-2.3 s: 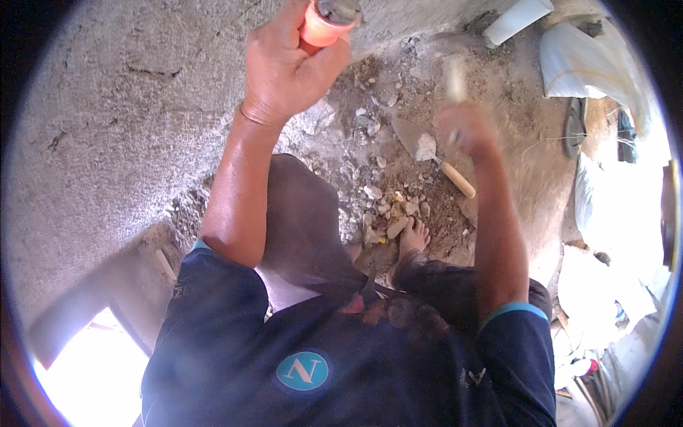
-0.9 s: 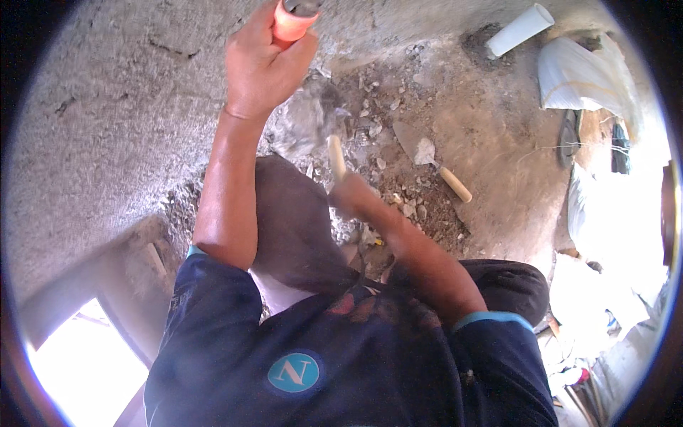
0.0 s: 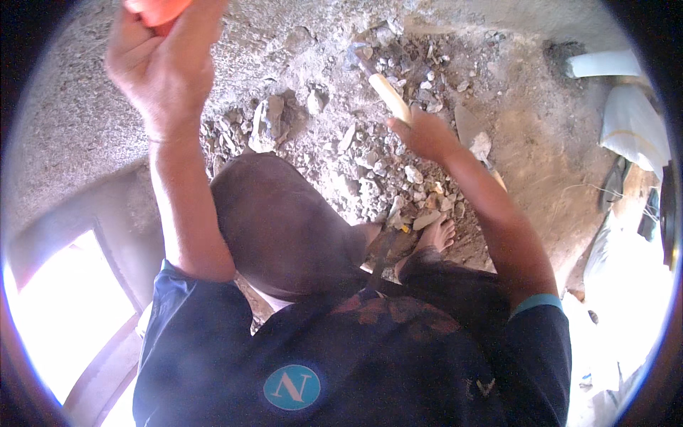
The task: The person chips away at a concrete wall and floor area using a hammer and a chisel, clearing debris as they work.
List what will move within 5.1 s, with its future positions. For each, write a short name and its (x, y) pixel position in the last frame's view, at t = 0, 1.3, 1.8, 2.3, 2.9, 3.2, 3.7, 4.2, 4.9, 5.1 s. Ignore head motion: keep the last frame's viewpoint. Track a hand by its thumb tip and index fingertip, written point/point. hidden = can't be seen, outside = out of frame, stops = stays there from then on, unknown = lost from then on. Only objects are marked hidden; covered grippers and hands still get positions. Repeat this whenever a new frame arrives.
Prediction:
claw hammer with wooden handle: (384, 90) (304, 107) (316, 176) (376, 104) (413, 93) (476, 66) (482, 76) (449, 55) (393, 86) (330, 131)
chisel with orange grip: (158, 11) (105, 83) (147, 10) (123, 84) outside outside outside outside outside outside
left hand: outside (141, 68)/(132, 51) (189, 8)/outside (153, 63)/(134, 50) outside outside outside outside outside outside
right hand: (395, 126)/(413, 119) (320, 141)/(322, 135) (340, 194)/(343, 191) (404, 139)/(413, 129) (409, 123)/(410, 126) (444, 90)/(443, 97) (438, 87)/(438, 89) (404, 88)/(416, 83) (375, 128)/(374, 134) (339, 165)/(346, 162)

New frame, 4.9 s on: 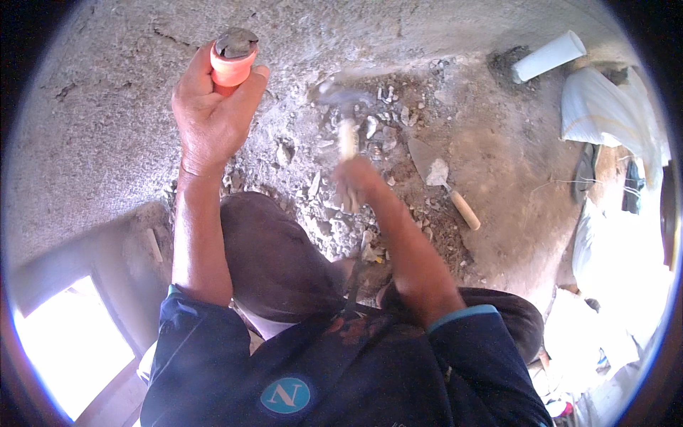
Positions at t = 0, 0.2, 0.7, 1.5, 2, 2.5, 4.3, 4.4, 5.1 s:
claw hammer with wooden handle: (348, 132) (298, 180) (322, 150) (370, 137) (357, 150) (388, 175) (421, 153) (413, 143) (383, 134)
chisel with orange grip: (231, 68) (259, 57) (252, 56) (286, 40) (299, 35) (322, 28) (287, 31) (293, 31) (275, 39)
left hand: (262, 67)/(248, 47) (279, 62)/(267, 42) (279, 60)/(266, 36) (305, 47)/(292, 25) (319, 41)/(305, 20) (343, 40)/(330, 17) (312, 29)/(312, 9) (315, 30)/(315, 10) (307, 18)/outside
right hand: (336, 172)/(336, 178) (308, 210)/(315, 206) (323, 189)/(327, 193) (367, 173)/(372, 177) (368, 178)/(373, 181) (398, 198)/(402, 198) (443, 181)/(444, 171) (435, 175)/(436, 163) (401, 163)/(405, 150)

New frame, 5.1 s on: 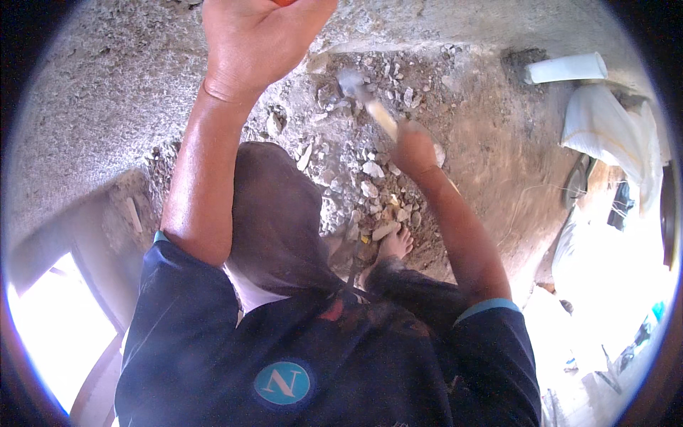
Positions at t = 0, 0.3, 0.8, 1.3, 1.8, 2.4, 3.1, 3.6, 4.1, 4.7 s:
claw hammer with wooden handle: (379, 112) (385, 100) (437, 152) (354, 195) (363, 120) (385, 131) (395, 83) (428, 142) (354, 111) (436, 132)
chisel with orange grip: (283, 2) (232, 18) (186, 41) (208, 29) (128, 76) (124, 87) (147, 83) (138, 83) (181, 34) (142, 71)
left hand: outside outside (234, 12)/outside (240, 23)/(228, 4) (187, 7)/outside (143, 11)/(117, 7) (217, 8)/outside (206, 27)/(169, 11) outside (211, 25)/(185, 8)
right hand: (395, 144)/(401, 131) (402, 135)/(405, 124) (448, 171)/(454, 166) (382, 207)/(382, 201) (378, 145)/(386, 134) (405, 153)/(404, 135) (415, 125)/(419, 113) (446, 169)/(447, 161) (354, 155)/(358, 154) (442, 168)/(447, 166)

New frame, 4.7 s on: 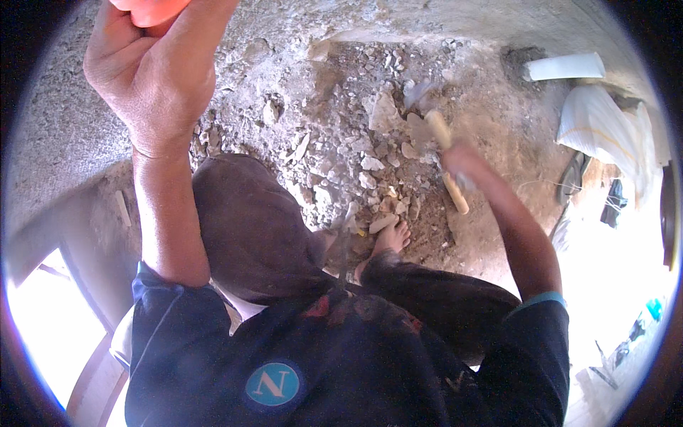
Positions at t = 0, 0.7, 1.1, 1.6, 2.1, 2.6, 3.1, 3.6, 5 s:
claw hammer with wooden handle: (439, 126) (378, 96) (304, 202) (373, 75) (390, 81) (344, 93) (338, 95) (326, 104) (362, 82)
chisel with orange grip: (156, 13) (120, 47) outside (157, 7) outside outside outside outside outside
left hand: outside (178, 12)/outside outside outside outside outside outside outside outside
right hand: (444, 162)/(449, 160) (398, 136)/(401, 134) (329, 223)/(326, 215) (347, 116)/(349, 118) (366, 110)/(364, 113) (329, 123)/(328, 126) (321, 131)/(321, 134) (306, 138)/(306, 146) (350, 110)/(362, 119)

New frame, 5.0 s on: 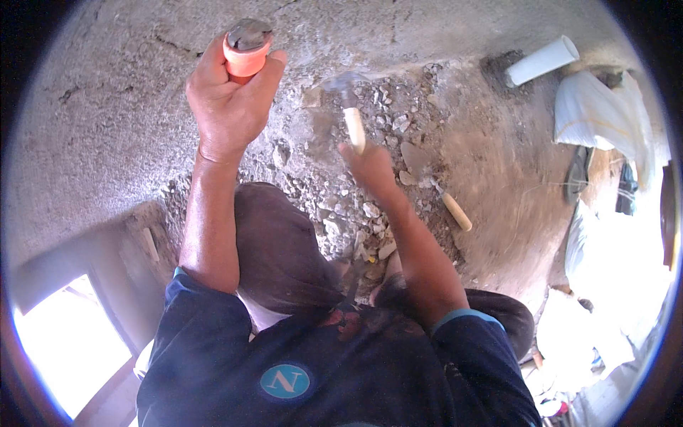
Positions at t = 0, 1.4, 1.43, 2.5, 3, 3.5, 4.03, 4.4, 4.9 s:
claw hammer with wooden handle: (353, 122) (238, 168) (261, 154) (323, 139) (325, 127) (374, 135) (449, 168) (435, 165) (386, 125)
chisel with orange grip: (245, 60) (88, 257) (87, 255) (113, 241) (100, 278) (129, 170) (262, 103) (273, 102) (275, 104)
left hand: (278, 53)/(261, 39) (55, 283)/(45, 265) (56, 276)/(48, 260) (70, 260)/(77, 244) (69, 303)/(77, 302) (107, 144)/(117, 141) (274, 107)/(266, 92) (284, 108)/(279, 90) (286, 110)/(278, 94)
right hand: (345, 148)/(358, 155) (296, 144)/(296, 141) (317, 139)/(318, 137) (356, 158)/(354, 154) (356, 150)/(357, 144) (400, 158)/(402, 152) (462, 201)/(465, 196) (448, 199)/(452, 192) (397, 157)/(417, 153)

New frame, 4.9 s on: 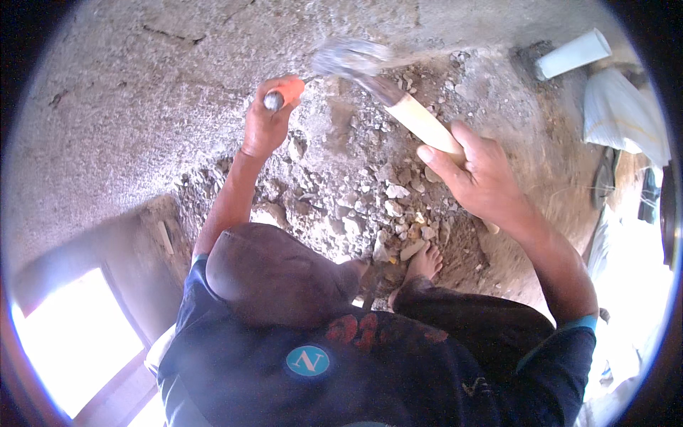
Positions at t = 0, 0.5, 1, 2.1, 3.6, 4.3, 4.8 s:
claw hammer with wooden handle: (412, 115) (354, 98) (465, 104) (494, 131) (431, 124) (534, 107) (489, 119)
chisel with orange grip: (286, 93) (309, 84) (295, 83) (334, 75) (388, 86) stops
left hand: (299, 99)/(289, 82) (308, 93)/(299, 79) (307, 88)/(296, 74) (343, 86)/(336, 66) (386, 98)/(388, 83) (382, 96)/(385, 81) (380, 96)/(382, 83)
right hand: (425, 154)/(447, 150) (368, 123)/(396, 118) (466, 133)/(484, 142) (495, 155)/(503, 179) (433, 152)/(437, 148) (477, 122)/(479, 125) (458, 131)/(465, 133)

